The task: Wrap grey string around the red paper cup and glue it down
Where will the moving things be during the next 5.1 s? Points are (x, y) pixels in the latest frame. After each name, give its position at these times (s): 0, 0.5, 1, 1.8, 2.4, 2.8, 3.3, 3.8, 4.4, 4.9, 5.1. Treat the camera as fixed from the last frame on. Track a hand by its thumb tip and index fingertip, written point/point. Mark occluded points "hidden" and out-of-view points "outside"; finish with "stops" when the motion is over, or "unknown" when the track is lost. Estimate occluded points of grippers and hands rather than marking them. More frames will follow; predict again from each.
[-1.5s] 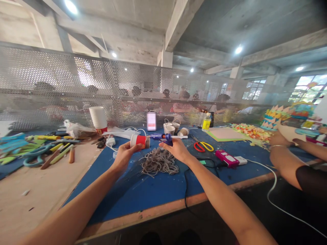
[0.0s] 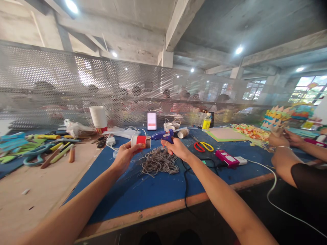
red paper cup: (141, 142) (142, 142) (141, 142) (143, 142) (143, 142) (144, 142) (143, 141) (144, 141) (145, 142) (148, 143) (150, 144)
blue hot glue gun: (164, 136) (165, 136) (165, 135) (168, 133) (166, 135) (170, 131) (168, 133) (169, 131) stops
left hand: (143, 144)/(143, 143) (144, 145)/(144, 144) (143, 144)/(143, 143) (144, 145)/(145, 145) (144, 145)/(144, 144) (145, 146)/(145, 145) (145, 145)/(145, 144) (145, 146)/(146, 144) (147, 148)/(148, 145) (149, 149)/(150, 146) (151, 151)/(152, 147)
right hand: (162, 141)/(165, 146) (162, 141)/(165, 145) (163, 140)/(165, 145) (164, 137)/(166, 144) (163, 140)/(165, 145) (167, 135)/(168, 141) stops

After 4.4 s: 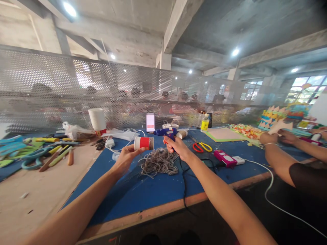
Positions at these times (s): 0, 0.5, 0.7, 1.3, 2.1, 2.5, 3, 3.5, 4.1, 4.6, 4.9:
red paper cup: (144, 144) (147, 144) (149, 145) (148, 146) (148, 147) (148, 147) (148, 146) (150, 147) (150, 148) (147, 146) (144, 145)
blue hot glue gun: (168, 132) (168, 131) (169, 131) (177, 131) (195, 144) (198, 146) stops
left hand: (146, 149)/(147, 146) (148, 151)/(149, 147) (150, 153)/(152, 148) (150, 152)/(152, 149) (150, 154)/(151, 151) (150, 154)/(151, 153) (150, 154)/(151, 152) (152, 155)/(153, 153) (152, 155)/(153, 153) (150, 153)/(151, 150) (147, 150)/(148, 148)
right hand: (165, 136)/(166, 142) (166, 136)/(165, 142) (165, 137)/(166, 141) (174, 133)/(175, 138) (194, 144)/(195, 149) (195, 145)/(200, 149) (199, 145)/(204, 148) (163, 144)/(161, 141) (160, 144)/(160, 145) (165, 144)/(165, 148) (167, 152)/(169, 157)

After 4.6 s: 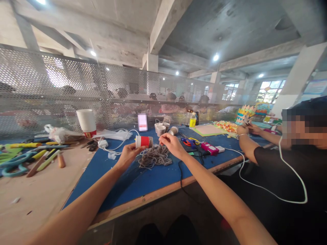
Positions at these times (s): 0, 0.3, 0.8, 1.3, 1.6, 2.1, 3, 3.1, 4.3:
red paper cup: (144, 142) (140, 141) (142, 140) (141, 138) (141, 138) (140, 138) (140, 138) (140, 139) (133, 144)
left hand: (147, 147)/(147, 146) (145, 145)/(144, 144) (146, 146)/(145, 144) (145, 145)/(145, 144) (144, 145)/(144, 143) (143, 145)/(143, 143) (144, 144)/(144, 143) (144, 144)/(144, 143) (134, 146)/(127, 144)
right hand: (160, 138)/(160, 142) (162, 146)/(164, 150) (156, 148)/(157, 143) (161, 135)/(161, 140) (165, 138)/(166, 142) (167, 131)/(170, 138) (159, 142)/(161, 147) (164, 131)/(166, 141) (164, 126)/(158, 133)

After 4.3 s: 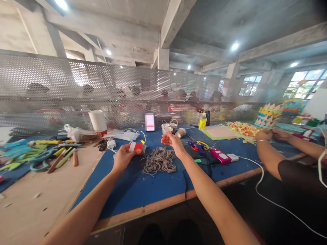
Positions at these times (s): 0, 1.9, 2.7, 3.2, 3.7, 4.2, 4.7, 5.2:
red paper cup: (137, 148) (143, 152) stops
left hand: (139, 149)/(133, 146) (136, 138)/(136, 131) (159, 145)/(158, 148) (165, 150)/(164, 147) (164, 147)/(163, 150) (135, 138)/(136, 139) (158, 150)/(156, 157) (145, 148)/(145, 147)
right hand: (169, 130)/(163, 137) (155, 156)/(158, 155) (160, 143)/(160, 142) (159, 143)/(159, 142) (164, 136)/(161, 135) (172, 135)/(172, 142) (163, 140)/(164, 146) (168, 135)/(166, 141)

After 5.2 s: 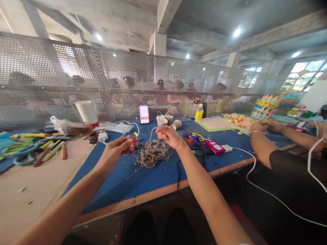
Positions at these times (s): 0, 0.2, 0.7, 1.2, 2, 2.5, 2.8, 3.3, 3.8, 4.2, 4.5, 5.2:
tangled bundle of grey string: (153, 153) (155, 154) (165, 144) (161, 155) (159, 156) (155, 155) (155, 148) (164, 138) (153, 154) (158, 146) (163, 140) (158, 147)
left hand: (135, 140)/(137, 139) (152, 145)/(151, 146) (114, 149)/(115, 152) (146, 145)/(147, 149) (152, 150)/(151, 143) (147, 139)/(147, 141) (147, 144)/(142, 149) (135, 139)/(132, 139) (137, 137)/(138, 142) (118, 129)/(129, 136) (88, 124)/(108, 124) (140, 137)/(141, 148)
right hand: (160, 127)/(159, 133) (149, 137)/(149, 141) (176, 115)/(173, 124) (151, 135)/(149, 142) (150, 143)/(148, 147) (152, 151)/(150, 147) (153, 135)/(155, 134) (170, 125)/(166, 124) (147, 141)/(144, 139) (157, 132)/(157, 135) (165, 125)/(163, 132) (161, 123)/(155, 136)

